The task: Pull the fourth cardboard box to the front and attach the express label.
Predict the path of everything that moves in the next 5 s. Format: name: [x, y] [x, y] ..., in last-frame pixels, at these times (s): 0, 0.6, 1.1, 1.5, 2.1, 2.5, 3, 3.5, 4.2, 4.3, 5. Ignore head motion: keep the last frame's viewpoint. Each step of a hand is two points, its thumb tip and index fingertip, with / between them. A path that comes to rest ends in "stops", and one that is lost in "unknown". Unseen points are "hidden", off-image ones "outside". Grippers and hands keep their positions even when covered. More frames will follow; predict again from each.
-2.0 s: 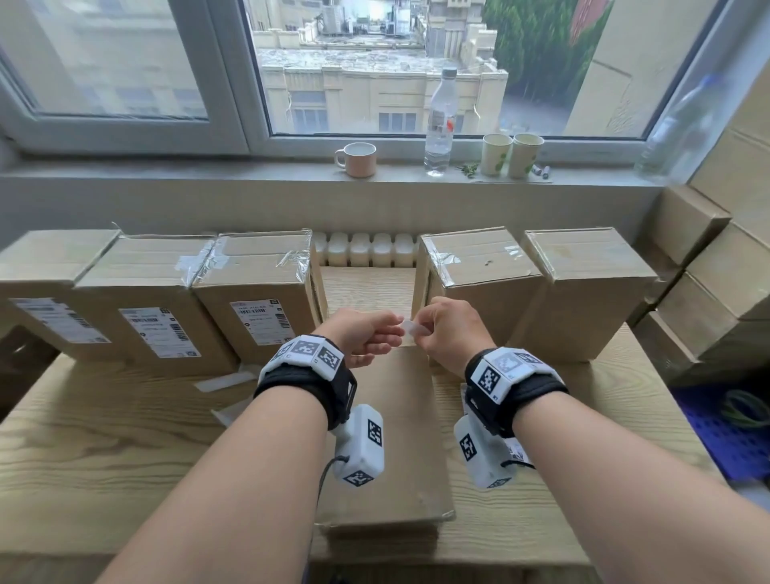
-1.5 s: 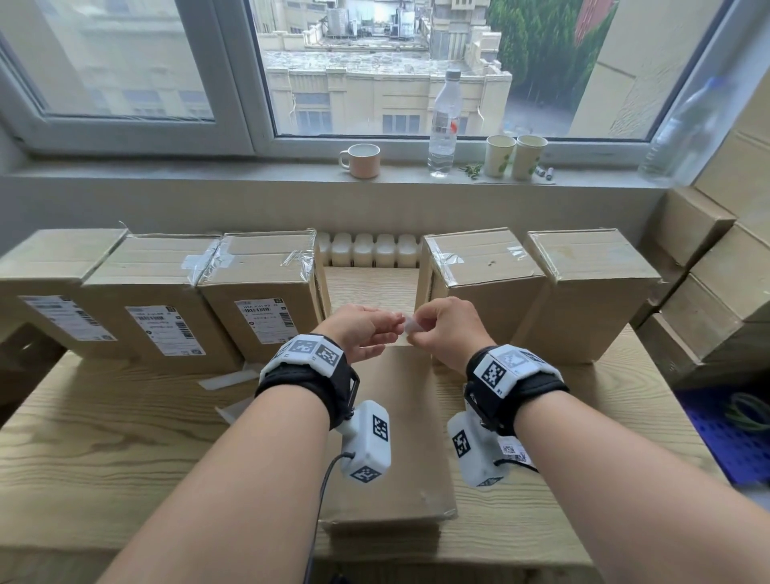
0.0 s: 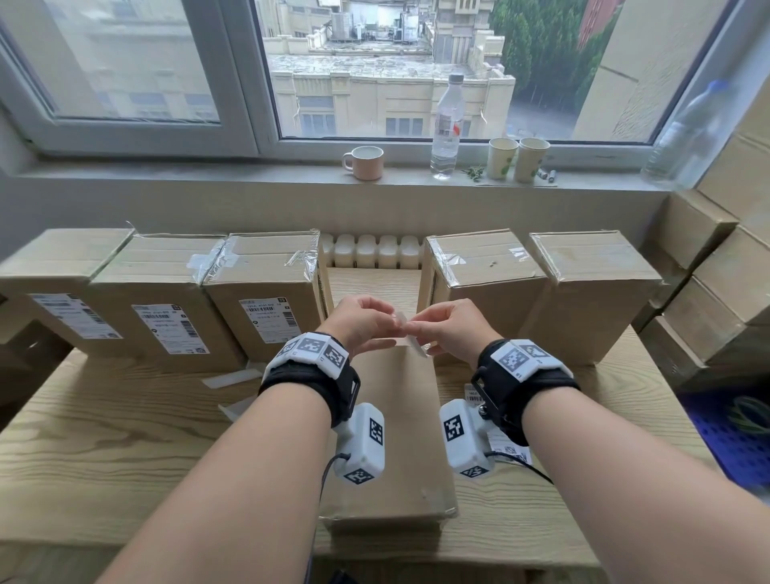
white express label: [410, 336] [393, 328] [373, 308] [349, 310] [336, 330] [353, 332] [370, 319] [374, 351] [375, 368] [379, 372] [387, 409]
translucent label backing paper: hidden [371, 328] [280, 359] [248, 391] hidden hidden hidden hidden [247, 387] stops
left hand: [397, 328]/[393, 314] [363, 321]/[370, 316] [246, 334]/[253, 336] [241, 357]/[260, 342] [318, 270]/[316, 318] [328, 319]/[327, 329] [348, 331]/[347, 332] [354, 359]/[350, 358] [357, 391]/[352, 379] [358, 395]/[354, 381] [367, 424]/[358, 409]
right hand: [400, 326]/[405, 328] [409, 313]/[408, 323] [397, 296]/[390, 298] [364, 297]/[355, 297] [338, 309]/[341, 308] [347, 320]/[351, 320] [398, 341]/[398, 339] [405, 318]/[401, 346] [402, 381]/[411, 378] [403, 388]/[410, 379] [407, 411]/[412, 405]

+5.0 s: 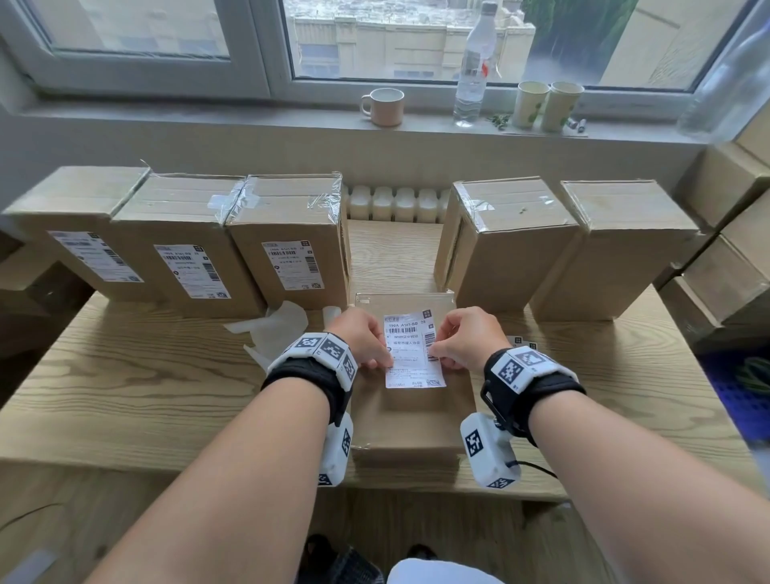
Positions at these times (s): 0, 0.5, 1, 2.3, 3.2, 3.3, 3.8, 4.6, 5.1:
taped cardboard box: [409, 377] [409, 377] [409, 377] [409, 377] [410, 386] [408, 387] [412, 355] [407, 228] [395, 224]
white express label: [413, 350] [414, 348] [414, 354] [414, 352] [413, 362] [412, 363] [412, 329] [409, 243] [395, 251]
left hand: [393, 365]/[385, 350] [397, 361]/[384, 348] [397, 363]/[384, 352] [399, 318]/[361, 311] [401, 407]/[364, 306] [399, 405]/[356, 306] [387, 329]/[368, 326] [350, 238]/[351, 221] [349, 258]/[356, 246]
right hand: [432, 353]/[438, 347] [431, 349]/[435, 344] [424, 351]/[437, 345] [422, 317]/[455, 324] [416, 404]/[459, 332] [420, 408]/[456, 342] [426, 323]/[461, 336] [433, 238]/[443, 245] [417, 253]/[446, 247]

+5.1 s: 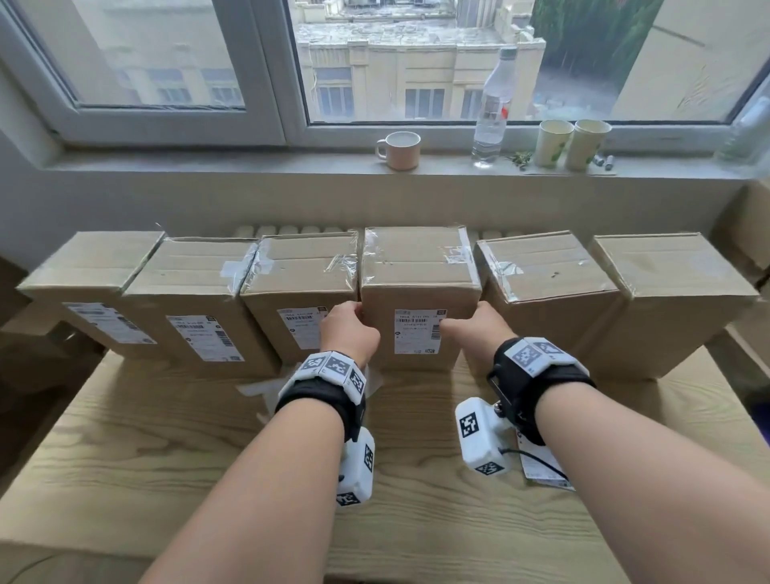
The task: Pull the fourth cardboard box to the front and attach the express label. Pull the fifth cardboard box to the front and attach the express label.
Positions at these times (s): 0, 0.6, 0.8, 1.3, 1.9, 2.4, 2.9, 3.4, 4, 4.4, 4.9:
taped cardboard box: [547, 299] [547, 299] [547, 299] [547, 299] [533, 308] [542, 309] [563, 401] [468, 490] [441, 465] stops
white express label: [544, 462] [544, 462] [544, 462] [544, 462] [544, 462] [544, 462] [544, 462] [544, 462] [544, 462] [544, 462] [540, 421]
left hand: [367, 328]/[375, 311] [380, 349]/[381, 349] [423, 335]/[427, 341] [522, 315]/[523, 295] [502, 314]/[498, 316] [513, 325]/[487, 304] [545, 313]/[506, 306] [424, 376]/[403, 405] [397, 412]/[384, 389] [427, 381]/[425, 380] [420, 372]/[412, 376]
right hand: [440, 324]/[470, 311] [451, 333]/[467, 322] [491, 327]/[479, 328] [609, 335]/[593, 337] [587, 348]/[605, 310] [608, 344]/[625, 317] [659, 322]/[676, 320] [529, 392]/[541, 421] [493, 396]/[489, 398] [533, 420]/[535, 417] [521, 457]/[553, 431]

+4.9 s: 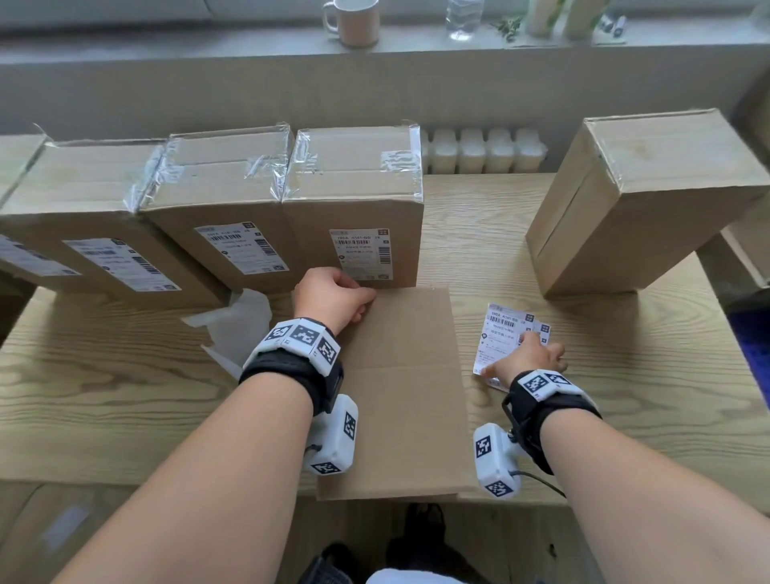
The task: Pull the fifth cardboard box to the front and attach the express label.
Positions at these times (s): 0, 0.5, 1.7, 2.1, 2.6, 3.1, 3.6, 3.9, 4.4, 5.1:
white express label: [503, 340] [498, 337] [393, 264] [368, 288] [396, 342] [384, 349] [350, 350] [358, 367] [334, 344] [337, 329]
left hand: [371, 293]/[361, 297] [371, 292]/[360, 296] [374, 250]/[373, 290] [363, 304]/[360, 294] [353, 319]/[352, 316] [325, 292]/[341, 298] [330, 296]/[335, 311] [332, 294]/[337, 307] [330, 311]/[355, 296] [353, 296]/[334, 287]
right hand: [484, 375]/[521, 348] [476, 371]/[511, 350] [404, 308]/[393, 305] [422, 304]/[402, 302] [401, 290]/[402, 291] [393, 304]/[395, 304] [374, 295]/[361, 263] [359, 293]/[353, 298] [362, 301]/[355, 307] [369, 293]/[380, 290]

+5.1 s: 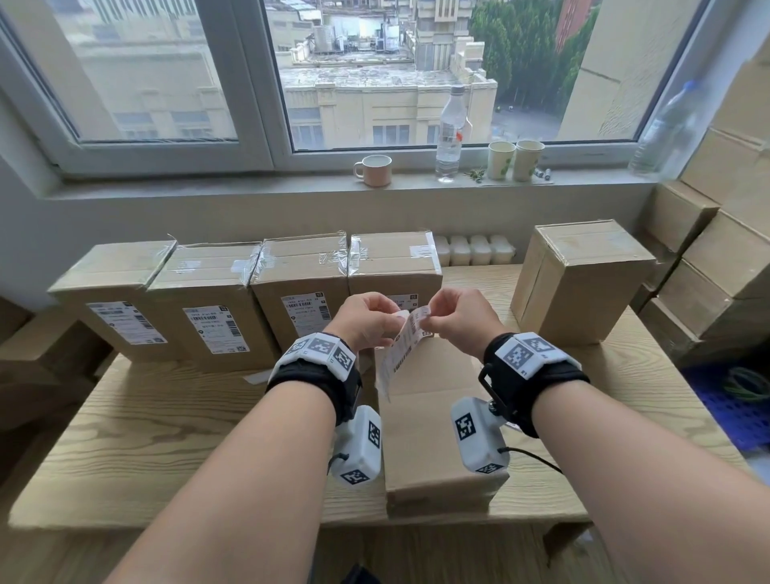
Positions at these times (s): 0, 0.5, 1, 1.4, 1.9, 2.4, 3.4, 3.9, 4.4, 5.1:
white express label: [401, 346] [399, 321] [392, 336] [391, 344] [403, 349] [418, 344] [427, 377] [428, 382] [431, 386] [430, 388]
translucent label backing paper: [385, 355] [355, 338] [317, 375] [317, 375] hidden hidden [312, 380] stops
left hand: [410, 324]/[400, 318] [346, 341]/[344, 321] [287, 379]/[287, 379] [304, 363]/[295, 365] [385, 341]/[382, 343] [395, 345]/[393, 346] [408, 395]/[391, 374] [414, 399]/[397, 381] [414, 401]/[398, 385] [418, 361]/[397, 358]
right hand: [419, 324]/[428, 318] [427, 305]/[419, 292] [412, 302]/[408, 287] [408, 312]/[401, 297] [417, 314]/[410, 296] [440, 331]/[450, 308] [449, 391]/[448, 380] [452, 392]/[450, 384] [445, 394]/[450, 386] [439, 362]/[465, 357]

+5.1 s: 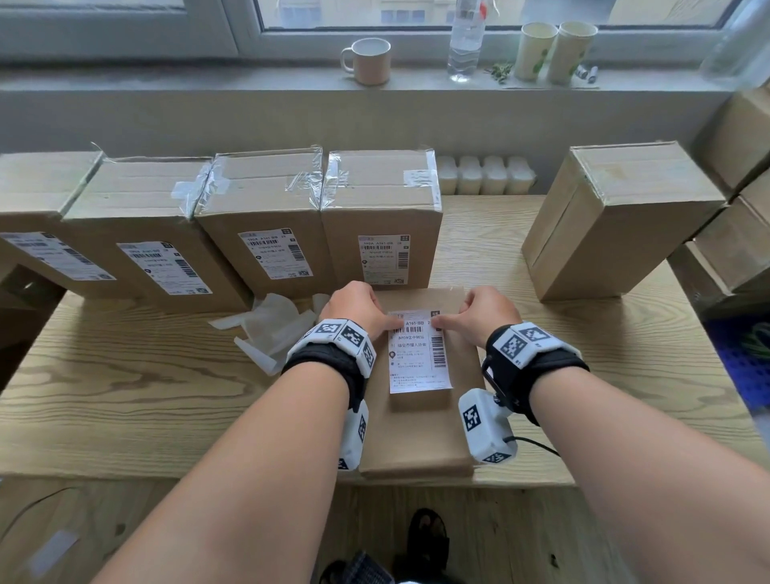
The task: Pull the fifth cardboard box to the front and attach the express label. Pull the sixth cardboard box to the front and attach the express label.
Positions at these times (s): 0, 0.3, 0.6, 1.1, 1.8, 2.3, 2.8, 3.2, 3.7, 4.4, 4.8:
taped cardboard box: [417, 382] [417, 382] [417, 382] [416, 385] [419, 385] [424, 389] [505, 358] [528, 269] [507, 213] [481, 201] [481, 201]
white express label: [417, 350] [418, 351] [418, 352] [417, 354] [419, 361] [426, 373] [520, 341] [539, 261] [513, 245] hidden hidden
left hand: [405, 318]/[381, 313] [408, 310]/[383, 308] [400, 320]/[374, 317] [409, 381]/[386, 360] [393, 374]/[362, 337] [385, 339]/[365, 344] [470, 278]/[443, 290] [499, 219]/[482, 216] [454, 233]/[455, 224] [569, 206]/[563, 231] [591, 187]/[603, 193]
right hand: [430, 319]/[463, 315] [423, 310]/[457, 309] [427, 320]/[462, 317] [425, 377]/[461, 361] [445, 376]/[479, 360] [460, 341]/[485, 357] [567, 295]/[590, 343] [578, 215]/[609, 226] [547, 228]/[576, 215] [600, 203]/[590, 209] [702, 187]/[688, 186]

